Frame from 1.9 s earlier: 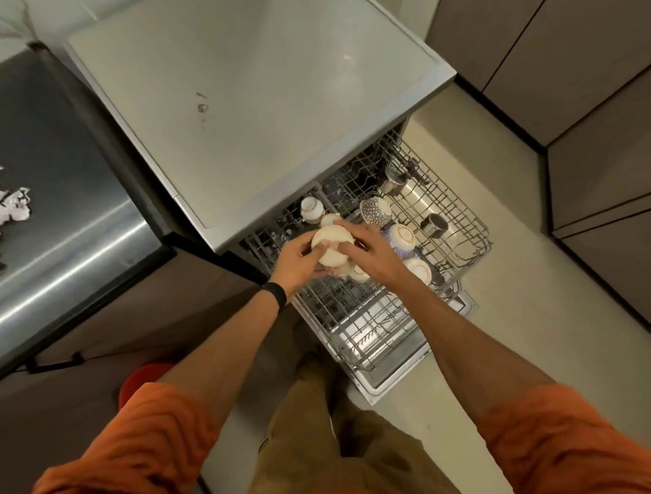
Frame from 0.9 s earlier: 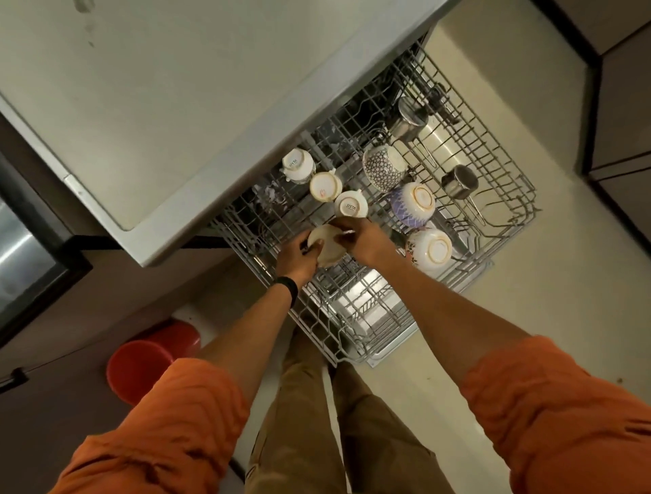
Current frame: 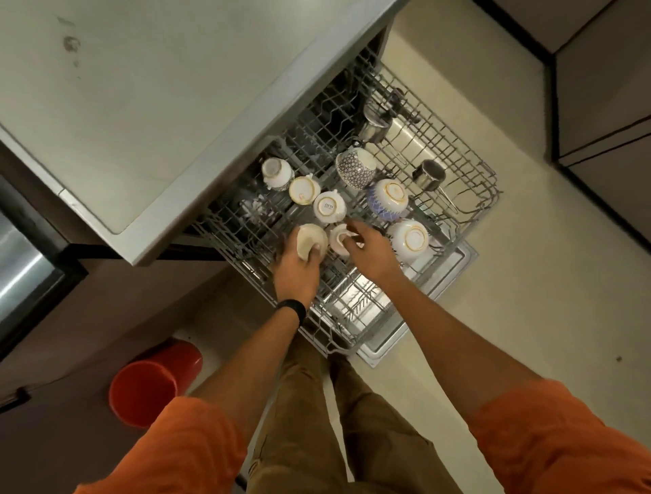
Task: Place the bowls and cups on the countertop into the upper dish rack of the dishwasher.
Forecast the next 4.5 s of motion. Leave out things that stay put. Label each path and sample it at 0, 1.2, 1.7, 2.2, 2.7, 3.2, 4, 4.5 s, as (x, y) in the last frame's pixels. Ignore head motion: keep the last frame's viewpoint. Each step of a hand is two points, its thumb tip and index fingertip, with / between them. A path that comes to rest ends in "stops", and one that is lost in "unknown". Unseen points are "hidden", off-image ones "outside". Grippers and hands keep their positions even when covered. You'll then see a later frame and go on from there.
upper wire dish rack: (346, 202) (351, 207) (329, 180) (309, 152) (311, 137) (314, 121) stops
left hand: (317, 245)/(301, 228) (391, 333)/(406, 305) (362, 300)/(365, 269) (316, 239)/(303, 215) unknown
right hand: (344, 237)/(345, 223) (492, 265)/(438, 262) (450, 221)/(403, 224) (391, 162)/(344, 167) unknown

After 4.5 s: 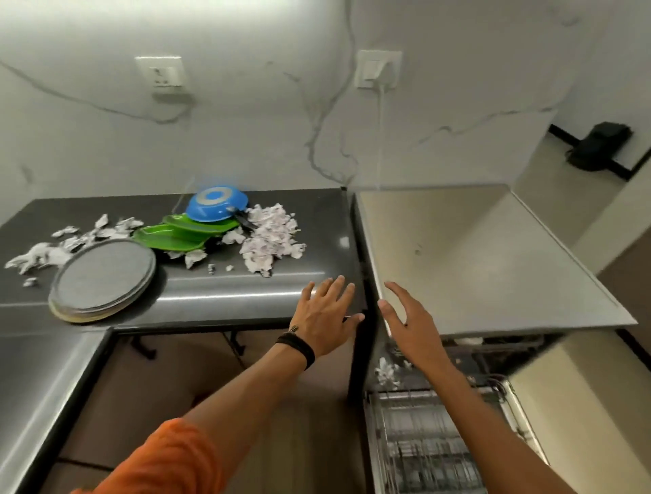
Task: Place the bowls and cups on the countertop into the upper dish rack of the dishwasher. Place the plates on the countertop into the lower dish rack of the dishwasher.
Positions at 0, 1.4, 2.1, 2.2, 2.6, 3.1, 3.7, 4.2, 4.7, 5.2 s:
blue frying pan: (217, 204) (215, 202) (200, 186) (197, 181) (221, 195) (293, 248) (446, 382) (510, 434) (473, 437) (457, 416)
left hand: (360, 313)/(350, 284) (220, 213)/(206, 205) (207, 199)/(195, 188) (203, 188)/(189, 174) (218, 169)/(213, 152) (305, 210)/(297, 207) (475, 377)/(458, 351) (467, 422)/(491, 423) (441, 425)/(457, 425) (438, 404)/(450, 404)
right hand: (381, 301)/(385, 281) (226, 213)/(234, 207) (224, 198)/(225, 185) (225, 195)/(226, 182) (245, 213)/(246, 194) (313, 290)/(319, 272) (443, 390)/(483, 380) (503, 474)/(515, 470) (468, 468)/(473, 459) (457, 430)/(459, 424)

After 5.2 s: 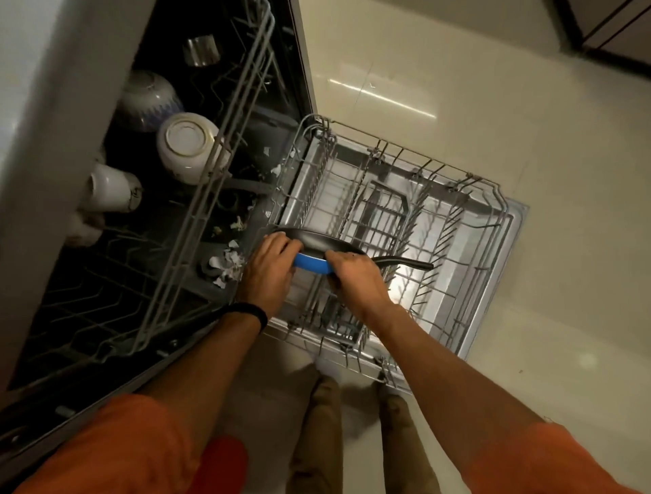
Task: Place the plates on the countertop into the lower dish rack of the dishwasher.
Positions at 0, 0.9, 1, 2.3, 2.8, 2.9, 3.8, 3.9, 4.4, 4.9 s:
blue frying pan: (317, 251) (324, 216) (323, 213) (326, 207) (325, 209) stops
left hand: (288, 271)/(298, 251) (312, 230)/(319, 191) (312, 226)/(321, 186) (320, 217)/(332, 174) (323, 220)/(333, 179) (322, 220)/(336, 179) (346, 253)/(356, 184) (353, 277)/(362, 194) unknown
right hand: (333, 273)/(327, 265) (338, 236)/(341, 199) (343, 242)/(344, 199) (344, 244)/(346, 194) (351, 252)/(346, 202) (356, 254)/(350, 205) (398, 272)/(401, 194) (414, 296)/(422, 198) unknown

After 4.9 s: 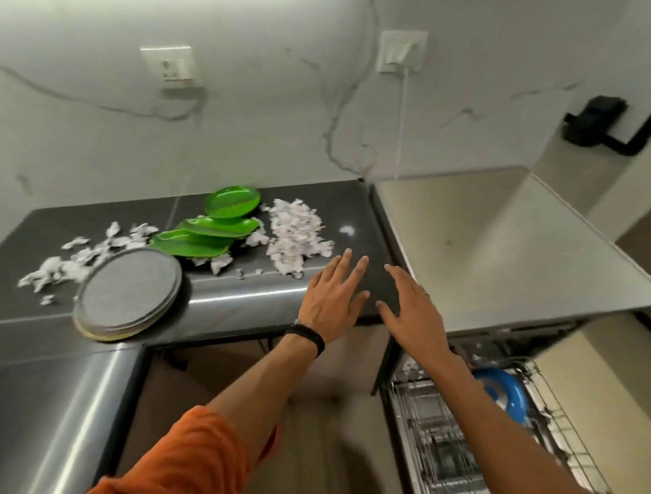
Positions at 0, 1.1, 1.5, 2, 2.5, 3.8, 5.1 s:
round green plate: (232, 202) (232, 202) (236, 207) (236, 200) (283, 200) (544, 383) (471, 398)
left hand: (364, 291)/(360, 257) (223, 219)/(212, 211) (223, 221)/(214, 219) (218, 219)/(205, 202) (249, 219)/(262, 196) (512, 374)/(534, 381) (451, 383)/(464, 388)
right hand: (378, 301)/(389, 263) (237, 213)/(232, 204) (236, 217)/(238, 217) (248, 214)/(242, 205) (279, 221)/(278, 213) (551, 422)/(553, 401) (469, 412)/(470, 404)

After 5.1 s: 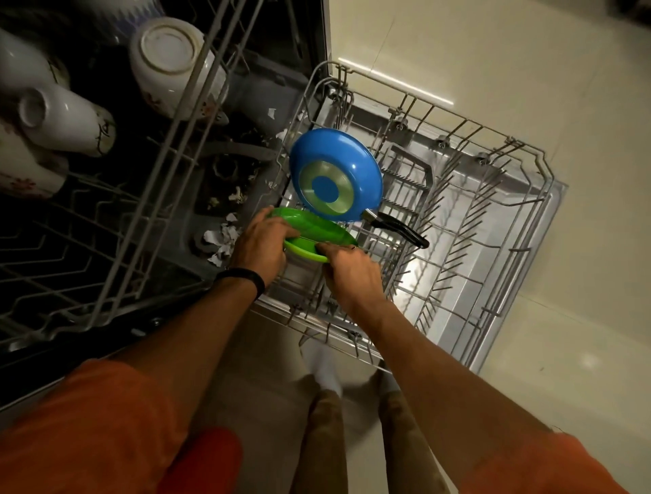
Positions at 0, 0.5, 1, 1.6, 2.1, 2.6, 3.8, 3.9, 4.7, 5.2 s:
round green plate: (311, 233) (315, 230) (319, 226) (324, 214) stops
left hand: (273, 245)/(294, 224) (279, 238)/(296, 223) (293, 224)/(304, 214) (303, 226)/(309, 198) (294, 235)/(305, 194) (323, 252)/(321, 196) unknown
right hand: (325, 259)/(318, 241) (328, 253)/(320, 238) (335, 243)/(328, 231) (335, 231)/(337, 219) (337, 261)/(348, 206) (360, 280)/(368, 210) unknown

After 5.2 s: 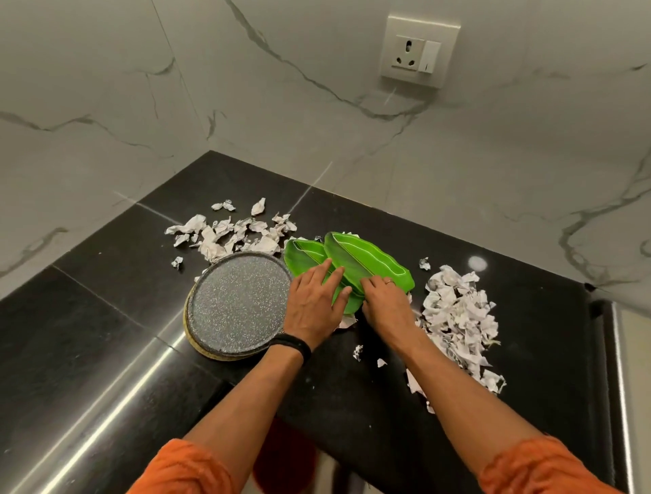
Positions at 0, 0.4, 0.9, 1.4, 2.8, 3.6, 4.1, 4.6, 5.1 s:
green leaf-shaped plate: (368, 263) (373, 262) (414, 306) outside outside outside outside outside outside
left hand: (348, 288)/(339, 269) (346, 292)/(341, 268) (368, 319)/(401, 288) outside outside outside outside outside outside
right hand: (372, 306)/(367, 292) (385, 303)/(379, 294) (422, 363)/(418, 353) outside outside outside outside outside outside

